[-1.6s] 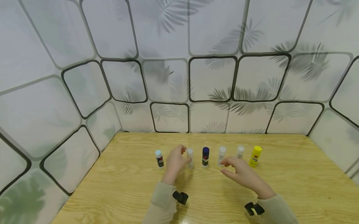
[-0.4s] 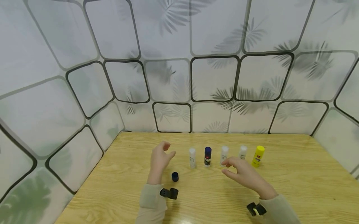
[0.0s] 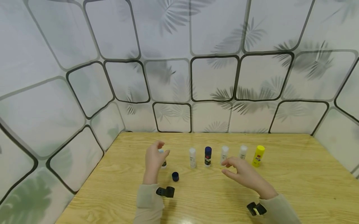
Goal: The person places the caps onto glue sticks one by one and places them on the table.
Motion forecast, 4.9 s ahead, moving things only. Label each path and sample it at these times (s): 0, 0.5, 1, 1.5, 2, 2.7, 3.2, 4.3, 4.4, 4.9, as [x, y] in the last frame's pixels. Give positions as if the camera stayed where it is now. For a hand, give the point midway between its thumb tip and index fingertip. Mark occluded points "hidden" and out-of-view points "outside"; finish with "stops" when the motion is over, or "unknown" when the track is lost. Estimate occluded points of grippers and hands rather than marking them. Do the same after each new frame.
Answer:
white glue stick with navy label: [163, 160] [163, 160] [163, 160] [162, 159] [162, 159] [164, 156] [166, 149] [170, 145] stops
left hand: [167, 146] [164, 150] [163, 152] [163, 154] [165, 159] [167, 157] [169, 150] [171, 145] stops

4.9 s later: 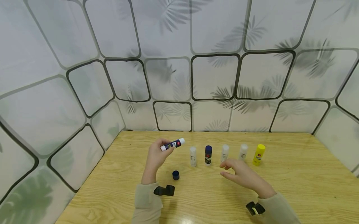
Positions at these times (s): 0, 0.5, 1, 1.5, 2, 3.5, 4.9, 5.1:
white glue stick with navy label: [173, 144] [173, 144] [172, 144] [171, 143] [168, 142] [166, 142] [182, 146] [186, 147]
dark blue glue stick cap: [176, 175] [176, 175] [176, 175] [176, 175] [176, 175] [178, 177] [212, 155] [215, 154]
left hand: [172, 145] [173, 145] [172, 143] [171, 143] [169, 142] [166, 142] [182, 145] [186, 146]

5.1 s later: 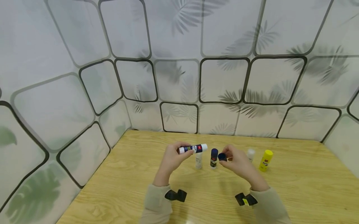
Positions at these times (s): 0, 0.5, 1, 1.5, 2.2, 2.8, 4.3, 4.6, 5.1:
white glue stick with navy label: [193, 149] [202, 152] [204, 154] [204, 155] [204, 153] [205, 154] [212, 167] [213, 166] [191, 154]
dark blue glue stick cap: [222, 157] [219, 156] [222, 155] [222, 154] [221, 151] [222, 153] [217, 153] [217, 153] [191, 144]
left hand: [193, 148] [202, 151] [203, 153] [204, 154] [204, 152] [205, 153] [215, 165] [214, 164] [193, 153]
right hand: [220, 158] [217, 156] [219, 156] [221, 154] [223, 150] stops

